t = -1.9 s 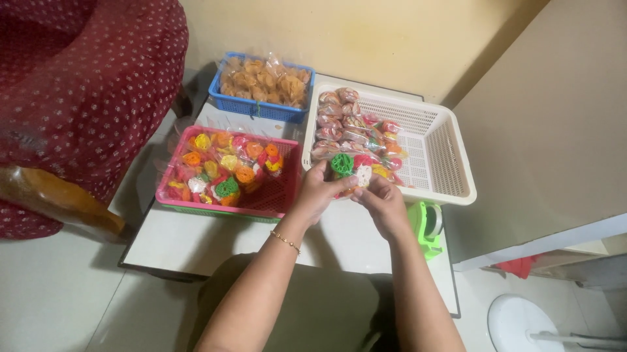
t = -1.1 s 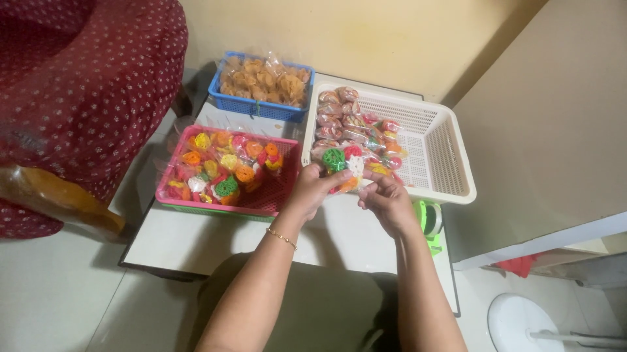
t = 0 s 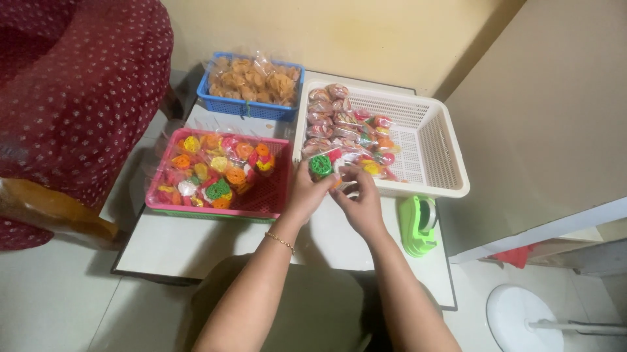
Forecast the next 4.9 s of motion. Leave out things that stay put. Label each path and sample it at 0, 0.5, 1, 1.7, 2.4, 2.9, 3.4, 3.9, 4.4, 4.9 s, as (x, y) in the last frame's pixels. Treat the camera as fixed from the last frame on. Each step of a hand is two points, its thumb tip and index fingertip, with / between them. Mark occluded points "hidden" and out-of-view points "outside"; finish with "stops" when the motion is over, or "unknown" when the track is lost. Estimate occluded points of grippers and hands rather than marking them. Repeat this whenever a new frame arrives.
clear bag of green, white and red snacks: (328, 166) (380, 161) (398, 170) (385, 177) (377, 166) (388, 180) stops
clear bag of orange, yellow and red snacks: (237, 180) (237, 180) (237, 180) (237, 180) (237, 180) (230, 172) (233, 173) (294, 166) (340, 170) (343, 179)
left hand: (336, 179)/(320, 166) (374, 168)/(369, 162) (363, 179)/(372, 172) (350, 180)/(366, 173) (280, 148)/(291, 139) (221, 170)/(222, 165) (225, 160)/(227, 160) (296, 145)/(302, 130) (330, 159)/(331, 154) (337, 172)/(340, 170)
right hand: (329, 187)/(342, 167) (373, 170)/(377, 152) (389, 177)/(396, 160) (382, 189)/(379, 170) (369, 169)/(373, 150) (245, 171)/(233, 155) (247, 175)/(240, 155) (295, 178)/(294, 163) (326, 185)/(337, 165) (346, 174)/(357, 167)

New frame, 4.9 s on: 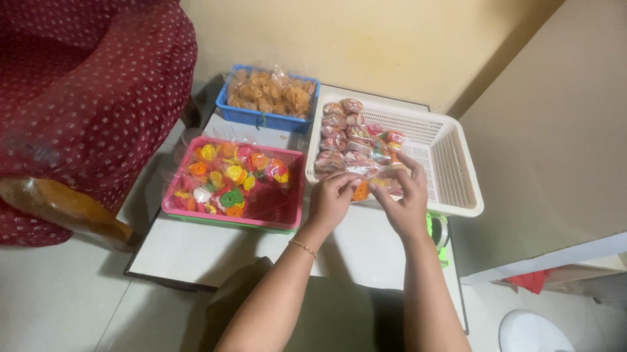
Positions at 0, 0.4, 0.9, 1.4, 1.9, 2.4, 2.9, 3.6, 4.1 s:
clear bag of orange, yellow and red snacks: (364, 190) (369, 201) (371, 205) (369, 206) (366, 218) (363, 208) (357, 197) stops
left hand: (359, 183)/(362, 180) (366, 197)/(368, 198) (366, 199)/(369, 201) (367, 196)/(369, 198) (369, 206)/(372, 208) (362, 193)/(364, 195) (354, 182)/(357, 182) (361, 177)/(359, 171) (359, 177)/(358, 179)
right hand: (368, 185)/(379, 179) (378, 179)/(379, 188) (381, 184)/(381, 195) (428, 173)/(415, 177) (389, 206)/(387, 184) (412, 183)/(416, 175) (397, 188)/(404, 176) (379, 179)/(379, 180) (378, 181)/(377, 183)

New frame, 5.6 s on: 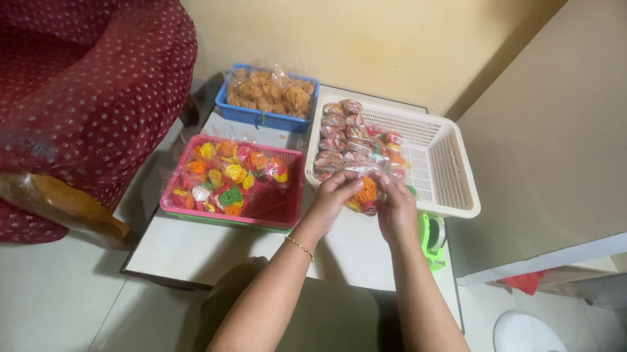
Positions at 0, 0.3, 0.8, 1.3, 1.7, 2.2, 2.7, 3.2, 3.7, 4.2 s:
right hand: (384, 176)/(379, 175) (372, 186)/(375, 185) (385, 174)/(376, 178) (381, 178)/(382, 165) (381, 177)/(383, 178) (382, 181)/(393, 158) (381, 166)/(378, 163) (386, 183)/(382, 176) (390, 175)/(383, 177) (382, 179)/(374, 171)

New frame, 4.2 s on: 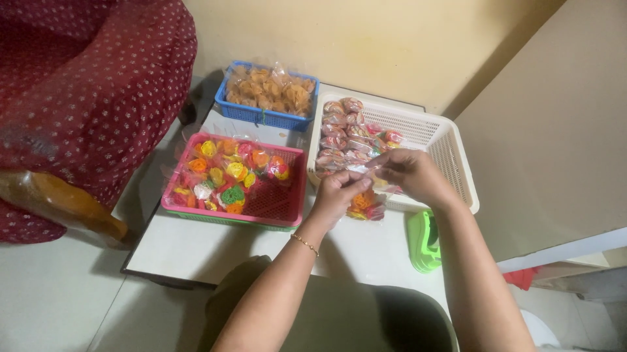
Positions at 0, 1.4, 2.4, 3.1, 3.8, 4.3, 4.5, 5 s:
clear bag of orange, yellow and red snacks: (365, 201) (358, 196) (349, 207) (362, 201) (362, 205) stops
left hand: (371, 181)/(370, 179) (359, 176)/(358, 175) (359, 185)/(357, 177) (363, 181)/(365, 176) (364, 181)/(368, 180) (368, 187)/(371, 183) (372, 183)/(373, 185) (372, 191)/(370, 186)
right hand: (379, 176)/(371, 169) (371, 180)/(373, 174) (358, 189)/(363, 183) (377, 180)/(382, 183) (384, 184)/(382, 176) (389, 176)/(383, 174) (388, 177)/(384, 177) (380, 184)/(377, 171)

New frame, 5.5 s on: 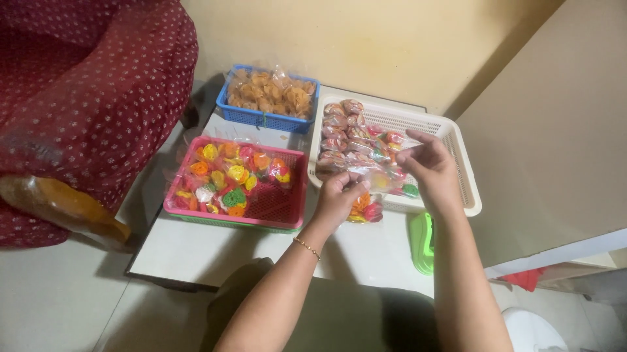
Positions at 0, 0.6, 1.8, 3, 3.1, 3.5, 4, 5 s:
clear bag of orange, yellow and red snacks: (366, 203) (360, 201) (351, 207) (355, 205) (355, 205) (353, 202) (356, 209) (358, 209)
left hand: (370, 185)/(368, 184) (364, 177)/(362, 176) (357, 180)/(359, 172) (366, 175)/(367, 176) (362, 175)/(365, 177) (355, 170)/(356, 174) (369, 183)/(369, 181) (366, 187)/(369, 178)
right hand: (395, 160)/(407, 132) (372, 180)/(372, 181) (365, 189)/(366, 180) (370, 192)/(363, 190) (369, 192)/(362, 189) (376, 199)/(367, 199) (363, 197)/(368, 191) (374, 187)/(378, 180)

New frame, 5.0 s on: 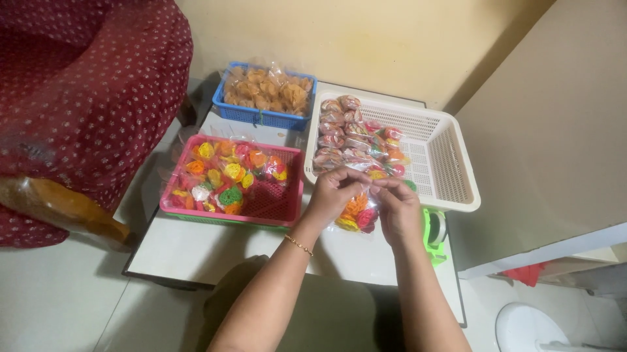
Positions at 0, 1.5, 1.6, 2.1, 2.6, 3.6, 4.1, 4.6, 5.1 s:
clear bag of orange, yellow and red snacks: (358, 209) (362, 200) (362, 200) (364, 200) (363, 202) (353, 197) (363, 186) (366, 190) (370, 187)
left hand: (366, 187)/(368, 179) (368, 189)/(369, 173) (369, 186)/(369, 172) (367, 188)/(370, 174) (362, 184)/(367, 175) (361, 171)/(355, 169) (362, 175)/(359, 165) (365, 185)/(365, 170) (370, 181)/(367, 170)
right hand: (374, 188)/(377, 181) (375, 186)/(378, 186) (375, 185)/(377, 184) (372, 188)/(371, 183) (373, 194)/(367, 188) (354, 200)/(359, 183) (374, 187)/(383, 169) (383, 188)/(385, 179) (391, 179)/(390, 176)

